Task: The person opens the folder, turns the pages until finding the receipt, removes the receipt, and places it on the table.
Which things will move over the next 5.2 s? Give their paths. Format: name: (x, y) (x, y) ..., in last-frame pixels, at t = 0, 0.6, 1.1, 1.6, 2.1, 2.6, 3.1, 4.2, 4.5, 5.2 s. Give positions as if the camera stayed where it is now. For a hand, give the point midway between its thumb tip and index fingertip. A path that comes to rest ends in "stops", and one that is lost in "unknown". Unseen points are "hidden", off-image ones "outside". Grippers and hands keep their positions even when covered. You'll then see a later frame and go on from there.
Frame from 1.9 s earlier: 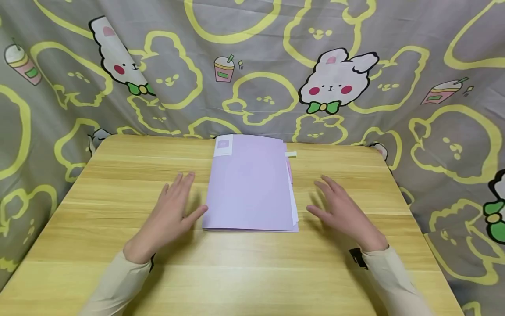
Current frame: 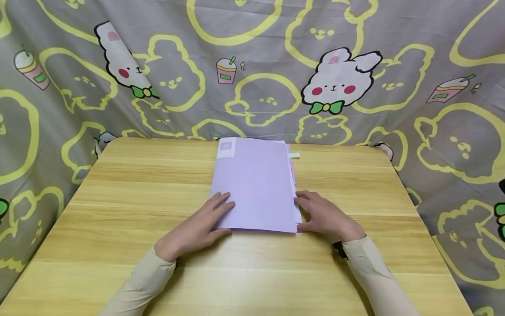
purple folder: (253, 184) (255, 178) (254, 181) (254, 181) (252, 178) (233, 170) (211, 178) (206, 178) (203, 179) (204, 182)
left hand: (232, 218) (228, 210) (231, 215) (231, 212) (221, 206) (207, 195) (186, 184) (141, 181) (129, 180) (130, 191)

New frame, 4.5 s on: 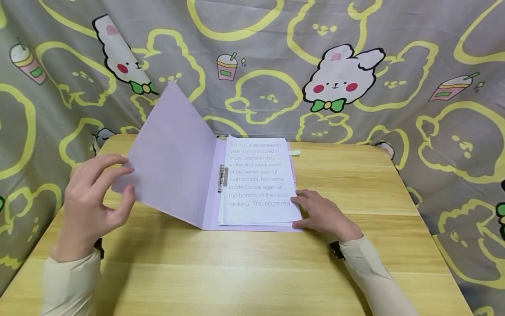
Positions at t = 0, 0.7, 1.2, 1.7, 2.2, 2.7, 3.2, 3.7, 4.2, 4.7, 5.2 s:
left hand: (127, 177) (129, 189) (146, 197) (169, 203) (180, 208) (180, 209) unknown

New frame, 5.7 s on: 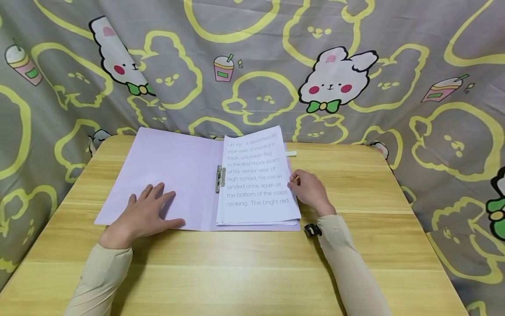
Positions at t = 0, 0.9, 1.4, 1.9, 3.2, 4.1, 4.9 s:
white page with large print: (256, 176) (255, 174) (254, 174) (252, 174) (244, 175) (236, 176) (223, 176)
right hand: (291, 184) (287, 163) (281, 161) (274, 163) (250, 174) (241, 175) (230, 181)

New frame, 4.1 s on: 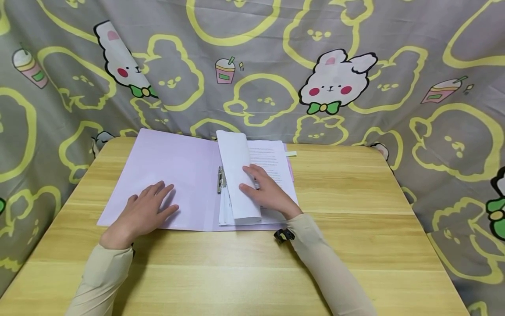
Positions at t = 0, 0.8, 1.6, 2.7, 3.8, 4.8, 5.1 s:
white page with large print: (238, 176) (224, 177) hidden (201, 176) (198, 177) stops
right hand: (242, 176) (232, 181) unknown

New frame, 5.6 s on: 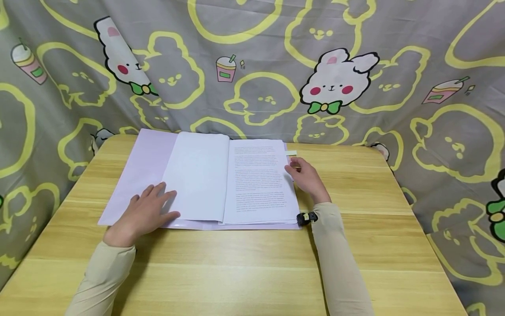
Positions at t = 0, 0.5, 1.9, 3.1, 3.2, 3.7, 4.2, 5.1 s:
right hand: (289, 163) (288, 163) (288, 161) (277, 163) (275, 163) (269, 164) (261, 169) (254, 173)

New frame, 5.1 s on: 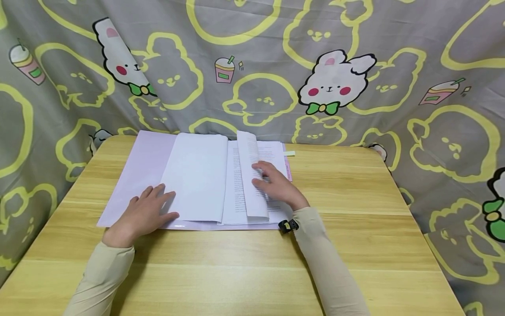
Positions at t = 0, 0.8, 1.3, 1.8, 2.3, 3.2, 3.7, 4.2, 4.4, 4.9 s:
white page with small print: (249, 177) (244, 176) (239, 176) (233, 177) (227, 177) (220, 177) (215, 177) (210, 178) (207, 179) (202, 181)
right hand: (252, 173) (248, 175) (245, 177) (243, 178) (239, 180) (235, 185) (232, 188) (229, 191) (227, 192) (224, 195)

